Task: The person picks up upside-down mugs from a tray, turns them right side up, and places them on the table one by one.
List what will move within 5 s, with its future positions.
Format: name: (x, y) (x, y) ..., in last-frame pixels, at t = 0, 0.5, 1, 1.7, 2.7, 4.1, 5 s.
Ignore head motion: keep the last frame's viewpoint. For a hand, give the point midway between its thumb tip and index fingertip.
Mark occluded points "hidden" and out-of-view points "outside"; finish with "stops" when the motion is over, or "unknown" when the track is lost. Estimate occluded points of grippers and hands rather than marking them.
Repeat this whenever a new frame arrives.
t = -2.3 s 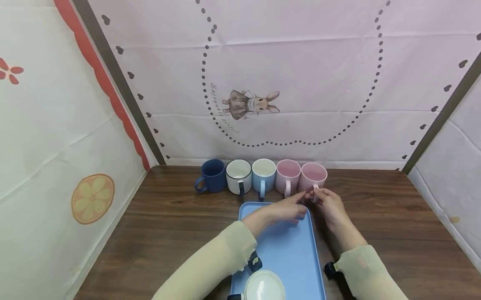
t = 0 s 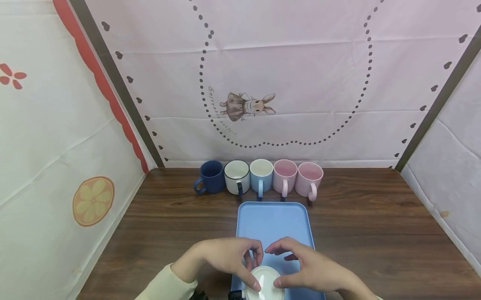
white ribbed mug with black rim and handle: (264, 285) (264, 285) (263, 287) (263, 288) (272, 271) (283, 243) (277, 231)
left hand: (249, 273) (239, 284) (232, 292) (220, 299) (238, 272) (268, 240) (263, 224)
right hand: (261, 263) (256, 278) (246, 287) (244, 289) (255, 268) (280, 225) (292, 236)

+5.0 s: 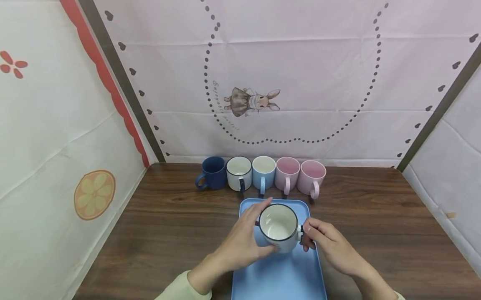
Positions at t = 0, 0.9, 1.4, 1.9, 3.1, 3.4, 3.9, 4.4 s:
white ribbed mug with black rim and handle: (280, 228) (288, 220) (297, 213) (317, 198) (347, 181) (344, 178) (341, 176) (338, 176)
left hand: (266, 221) (272, 219) (286, 213) (296, 200) (329, 194) (330, 193) (329, 192) (327, 191)
right hand: (295, 233) (305, 227) (313, 222) (324, 212) (342, 192) (337, 188) (333, 187) (329, 187)

